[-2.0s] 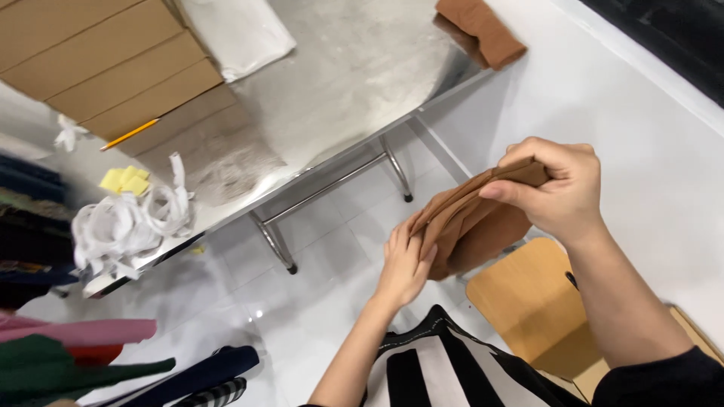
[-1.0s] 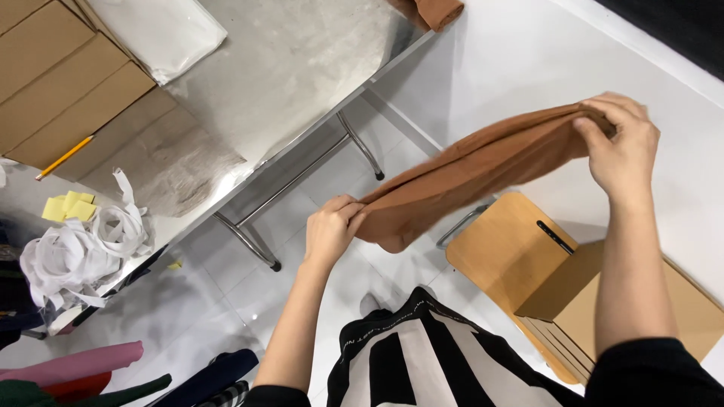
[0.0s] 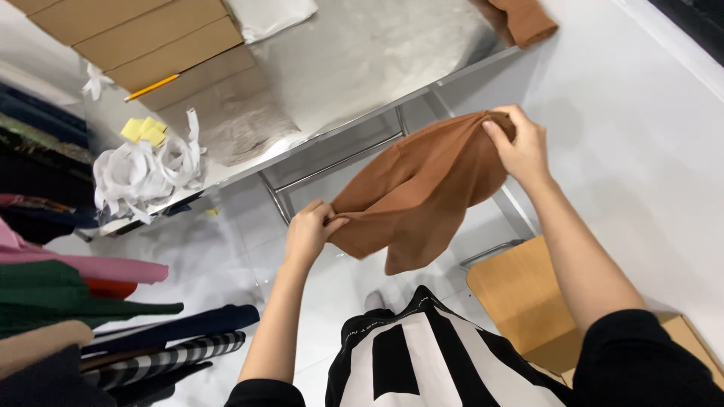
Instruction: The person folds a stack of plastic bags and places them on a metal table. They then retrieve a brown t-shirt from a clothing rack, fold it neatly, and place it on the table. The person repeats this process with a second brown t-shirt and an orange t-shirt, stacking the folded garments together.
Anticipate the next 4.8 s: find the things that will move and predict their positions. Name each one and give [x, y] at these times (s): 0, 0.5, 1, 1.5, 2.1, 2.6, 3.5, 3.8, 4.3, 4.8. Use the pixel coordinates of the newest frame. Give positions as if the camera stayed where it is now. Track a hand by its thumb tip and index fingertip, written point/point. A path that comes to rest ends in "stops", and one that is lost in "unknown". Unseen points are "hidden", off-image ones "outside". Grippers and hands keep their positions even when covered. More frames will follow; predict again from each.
brown t-shirt: [421, 192] [442, 165] [432, 88] outside [390, 24] [386, 16] [394, 1] [396, 12] [400, 7] [404, 34]
left hand: [345, 223]/[330, 223] [354, 221]/[343, 229] [318, 141]/[307, 136] [279, 27]/[285, 29] [294, 32]/[296, 35] [322, 31]/[318, 37] [363, 16]/outside [391, 28]/[395, 10] [373, 48]/[354, 35] [362, 61]/[356, 57]
right hand: [486, 122]/[489, 112] [493, 96]/[510, 84] outside outside outside outside [394, 18]/[402, 4] [425, 11]/outside [387, 25]/[381, 19] [350, 4]/[358, 11]

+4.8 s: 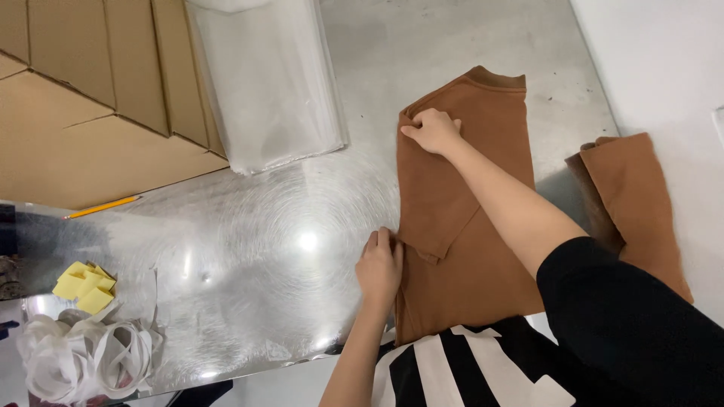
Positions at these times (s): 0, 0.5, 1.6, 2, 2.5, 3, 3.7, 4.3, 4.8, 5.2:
brown t-shirt: [466, 215] [467, 208] [470, 241] [470, 248] [469, 255] [468, 263] [464, 269] [471, 287] [465, 275] [459, 266]
left hand: [397, 247]/[389, 236] [385, 221]/[380, 210] [404, 211]/[412, 204] [401, 190]/[395, 172] [397, 198]/[400, 187] [410, 204]/[399, 206] [399, 237]/[402, 215] [418, 266]/[404, 260] [410, 245]/[408, 218] [400, 211]/[405, 201]
right hand: [400, 128]/[410, 129] [468, 88]/[478, 76] [561, 203]/[556, 186] [535, 184]/[546, 171] [530, 186]/[526, 177] [517, 206]/[528, 195] [522, 230]/[516, 214] [523, 245]/[530, 230] [511, 237]/[510, 218] [508, 215]/[503, 184]

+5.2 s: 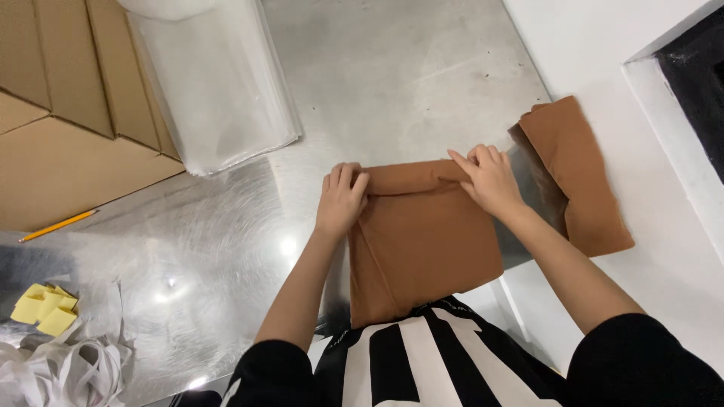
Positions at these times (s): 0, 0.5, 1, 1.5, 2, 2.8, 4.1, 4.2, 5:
brown t-shirt: [422, 237] [421, 245] [413, 262] [415, 277] [424, 274] [403, 212] [407, 251] [406, 251] [541, 164]
left hand: [360, 192]/[362, 181] [360, 232]/[368, 220] [387, 234]/[389, 210] [382, 266]/[379, 241] [384, 281]/[371, 245] [357, 202]/[359, 184] [395, 260]/[400, 234] [388, 261]/[398, 241] [371, 228]/[365, 204]
right hand: [462, 183]/[453, 154] [422, 203]/[424, 170] [421, 231]/[409, 206] [421, 267]/[419, 241] [431, 260]/[420, 234] [410, 206]/[413, 176] [416, 243]/[428, 209] [414, 267]/[418, 223] [536, 187]/[568, 152]

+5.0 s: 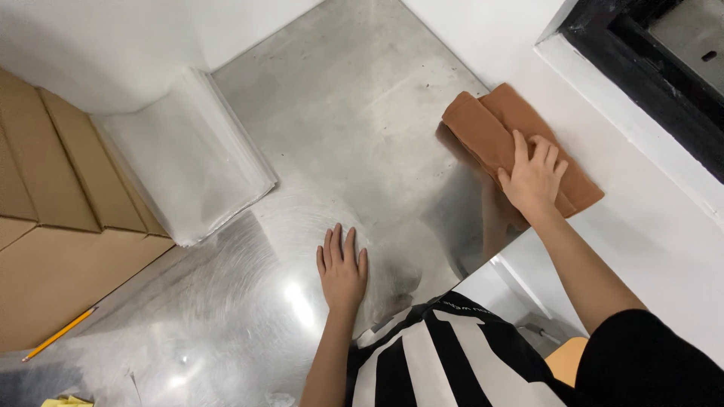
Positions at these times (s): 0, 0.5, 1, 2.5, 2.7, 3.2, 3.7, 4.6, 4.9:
brown t-shirt: [498, 149] [506, 165] [508, 146] stops
left hand: [365, 250]/[353, 230] [362, 256]/[350, 234] [314, 295]/[292, 280] outside unknown
right hand: [501, 170]/[518, 133] [467, 157]/[481, 120] [360, 244]/[331, 246] outside unknown

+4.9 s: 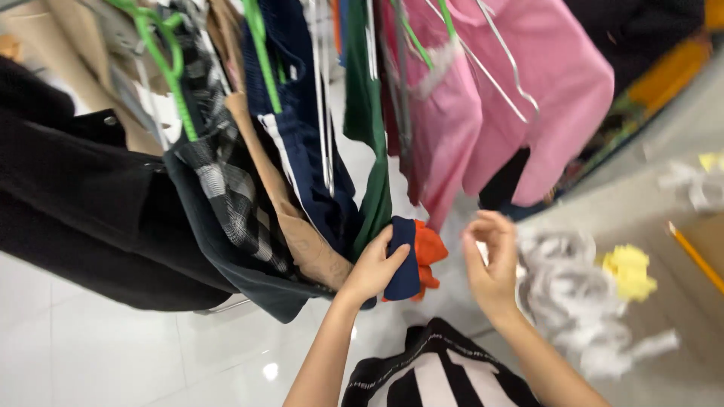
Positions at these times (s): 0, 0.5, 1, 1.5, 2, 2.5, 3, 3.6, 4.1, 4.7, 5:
orange polo shirt with navy collar: [414, 260] [418, 359] outside outside outside outside outside outside outside outside outside
left hand: [408, 244]/[411, 227] [435, 367]/[455, 344] outside outside outside outside outside outside outside outside outside
right hand: [468, 237]/[482, 213] [451, 364]/[464, 354] outside outside outside outside outside outside outside outside outside

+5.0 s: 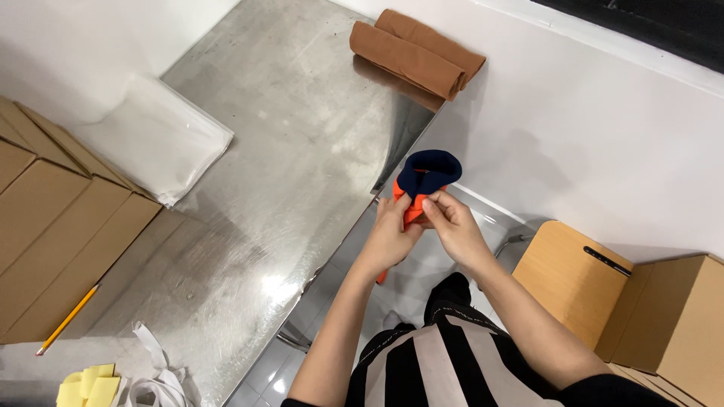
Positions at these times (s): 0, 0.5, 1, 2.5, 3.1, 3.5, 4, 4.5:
orange polo shirt with navy collar: [421, 198] [419, 228] [420, 231] [519, 158] [474, 183] [386, 200] [322, 139] [304, 102]
left hand: [418, 230]/[420, 208] [401, 217]/[417, 224] [402, 217]/[423, 211] [442, 202]/[432, 206] [371, 229]/[372, 232] [300, 271]/[297, 276] [214, 191]/[204, 183] [246, 144]/[238, 148]
right hand: [422, 200]/[414, 205] [433, 216]/[428, 190] [436, 211]/[437, 197] [599, 112]/[614, 108] [540, 116]/[557, 109] [433, 108]/[446, 96] [328, 43]/[337, 31] [274, 36]/[266, 28]

